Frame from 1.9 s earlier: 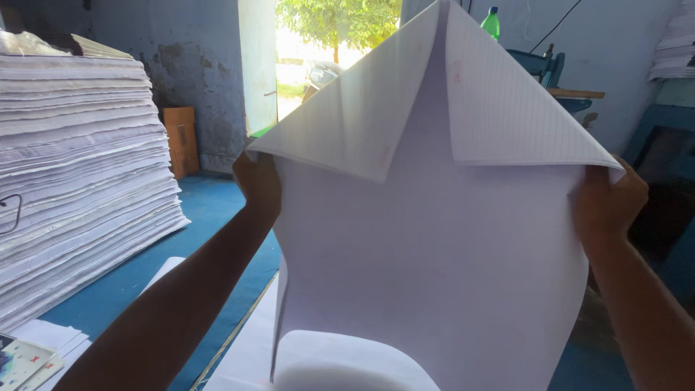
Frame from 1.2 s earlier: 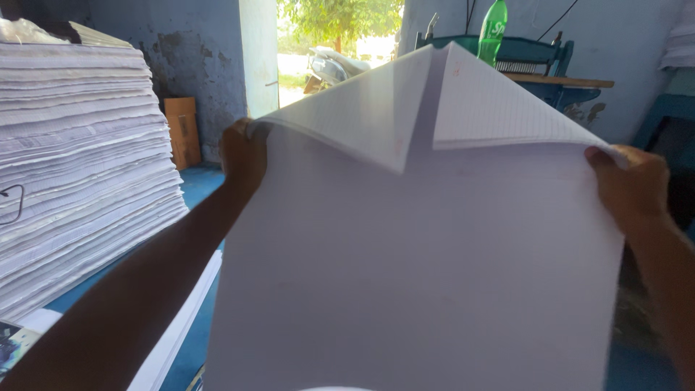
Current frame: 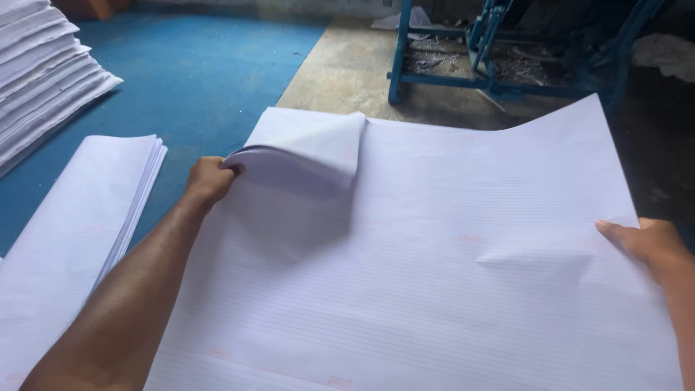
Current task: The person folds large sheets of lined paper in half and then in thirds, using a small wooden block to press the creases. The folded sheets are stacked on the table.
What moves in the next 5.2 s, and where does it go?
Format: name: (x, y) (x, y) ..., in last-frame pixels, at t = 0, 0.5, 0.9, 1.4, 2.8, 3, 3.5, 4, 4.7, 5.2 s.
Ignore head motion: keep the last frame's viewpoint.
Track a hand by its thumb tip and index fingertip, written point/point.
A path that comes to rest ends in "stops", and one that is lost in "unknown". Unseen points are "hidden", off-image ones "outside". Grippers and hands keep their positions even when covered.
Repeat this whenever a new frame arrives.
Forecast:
bunch of large lined paper sheets: (418, 277) (413, 267) (411, 269) (406, 284) (452, 341) (480, 347) (432, 352) (455, 323) (407, 315) (397, 301)
left hand: (242, 168)/(236, 171) (245, 175)/(225, 172) (244, 191)/(222, 178) (188, 252)/(185, 243) (208, 294)/(207, 293) (239, 298)/(238, 296) (258, 310)/(260, 318) (280, 296)/(286, 296) (309, 300)/(297, 293) (308, 286)/(289, 282)
right hand: (601, 227)/(622, 232) (592, 240)/(609, 251) (592, 235)/(616, 233) (630, 322)/(628, 334) outside outside (533, 306)/(541, 319) (368, 330)/(371, 341) (290, 324)/(293, 334) outside/(248, 385)

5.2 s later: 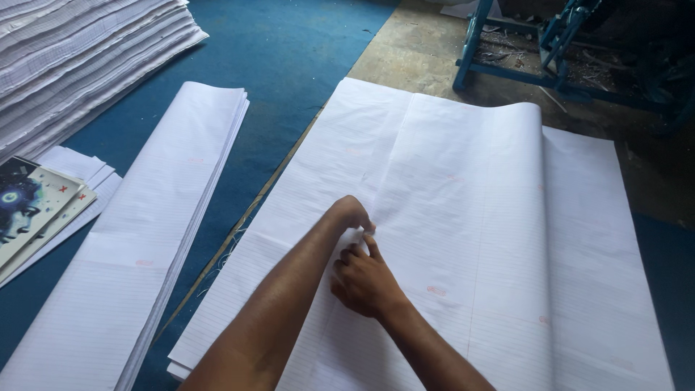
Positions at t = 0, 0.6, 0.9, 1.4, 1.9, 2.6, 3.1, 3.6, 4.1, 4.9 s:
bunch of large lined paper sheets: (456, 244) (459, 246) (455, 246) (449, 245) (447, 247) (448, 248) (449, 246) (444, 253) stops
left hand: (375, 231)/(357, 226) (373, 228)/(361, 220) (372, 227)/(355, 217) (361, 224)/(351, 226) (357, 225)/(349, 224) (358, 223)/(347, 216) (363, 217)/(366, 218) (402, 255)/(375, 230) stops
right hand: (333, 281)/(344, 275) (379, 341)/(376, 325) (534, 265)/(560, 243) (527, 265)/(549, 245) (527, 263)/(549, 243) (521, 265)/(546, 244) (524, 266)/(546, 248) (652, 329)/(653, 308) outside outside

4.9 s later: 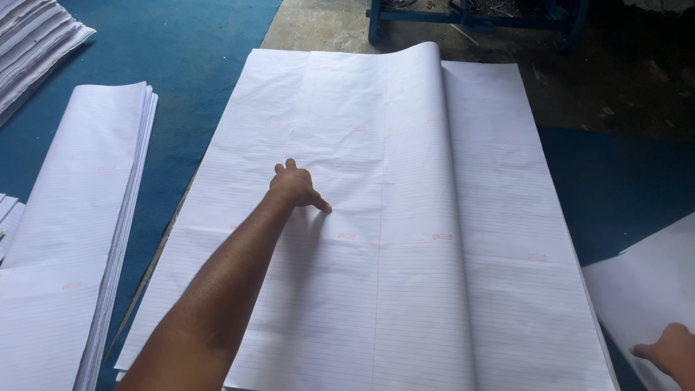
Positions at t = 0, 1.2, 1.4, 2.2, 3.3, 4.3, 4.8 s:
small dark wooden block: hidden hidden hidden (615, 319) (464, 172) (447, 185) (445, 156)
loose plain white paper sheet: (649, 299) (643, 280) (646, 276) (644, 268) (585, 241) stops
left hand: (330, 213)/(303, 198) (329, 212)/(301, 197) (330, 212)/(302, 197) (330, 210)/(303, 195) (335, 201)/(311, 173) (333, 202)/(320, 159) (334, 202)/(320, 163)
right hand: (624, 347)/(658, 344) (596, 327)/(601, 300) (610, 314)/(609, 302) (615, 330)/(614, 294) (457, 173)/(456, 147) (456, 195)/(442, 178) (453, 167)/(440, 150)

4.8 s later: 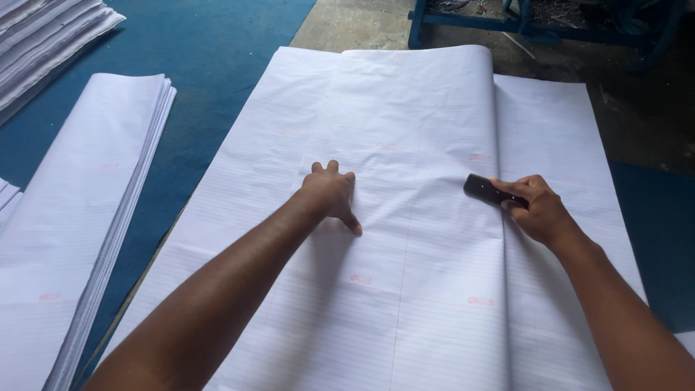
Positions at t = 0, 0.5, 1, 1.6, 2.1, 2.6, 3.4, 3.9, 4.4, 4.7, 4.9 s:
bunch of large lined paper sheets: (399, 228) (403, 222) (407, 215) (406, 190) (400, 183) (399, 190) (393, 215) (394, 225) (389, 233) stops
small dark wooden block: (497, 193) (496, 161) (503, 121) (499, 85) (497, 72) (498, 101) (492, 179) (495, 219) (495, 232) (495, 254) (493, 281)
left hand: (358, 238)/(346, 188) (358, 239)/(347, 186) (362, 234)/(351, 174) (361, 229)/(360, 176) (354, 232)/(361, 175) (352, 232)/(391, 166) (362, 248)/(385, 169) (369, 249)/(364, 181) (369, 269)/(361, 201) (368, 280)/(361, 206) (367, 280)/(359, 206)
right hand: (507, 208)/(491, 185) (500, 170)/(495, 147) (503, 133)/(506, 111) (498, 95)/(501, 77) (500, 82)/(503, 65) (502, 113)/(500, 92) (500, 190)/(489, 170) (504, 234)/(491, 211) (510, 245)/(491, 222) (510, 269)/(489, 244) (507, 295)/(486, 270)

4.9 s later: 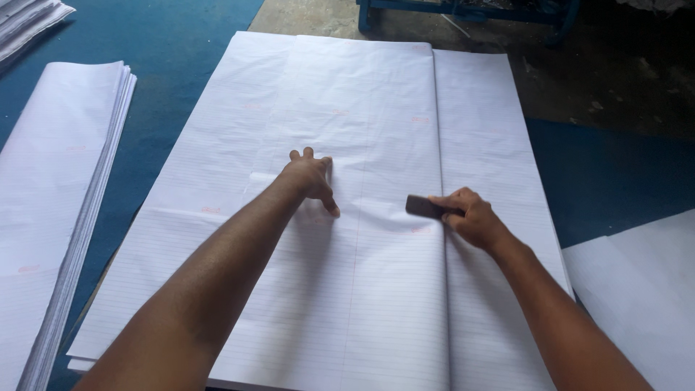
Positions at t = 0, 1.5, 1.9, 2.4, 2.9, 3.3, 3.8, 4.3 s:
bunch of large lined paper sheets: (350, 185) (344, 205) (351, 200) stops
small dark wooden block: (435, 210) (444, 255) (443, 287) (445, 351) outside (493, 321) (542, 312) (530, 288)
left hand: (336, 217)/(327, 163) (338, 261)/(328, 207) (341, 257)/(326, 209) (342, 257)/(326, 207) (341, 258)/(326, 209) (339, 257)/(324, 204) (332, 252)/(321, 210) (254, 194)/(247, 189)
right hand: (446, 218)/(430, 202) (453, 270)/(438, 247) (455, 299)/(437, 279) (459, 363)/(436, 343) outside/(441, 390) (498, 329)/(485, 298) (549, 305)/(544, 290) (458, 227)/(468, 222)

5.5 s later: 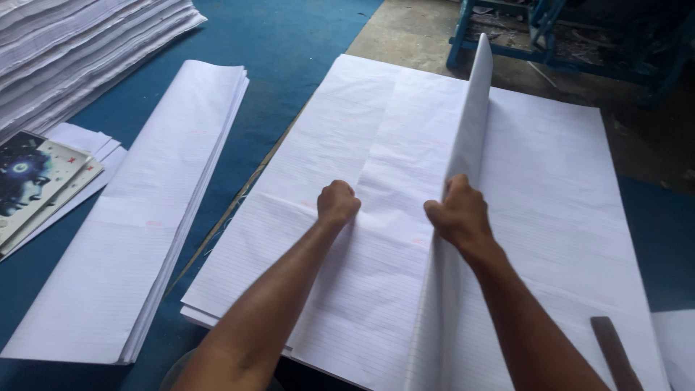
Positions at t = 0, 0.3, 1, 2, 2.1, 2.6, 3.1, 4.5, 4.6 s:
bunch of large lined paper sheets: (413, 223) (408, 221) (410, 217) (398, 217) (396, 219) (395, 214) stops
right hand: (430, 206)/(449, 190) (390, 214)/(408, 205) (450, 204)/(457, 194) (425, 209)/(444, 190) (420, 208)/(440, 188) (410, 209)/(430, 189) stops

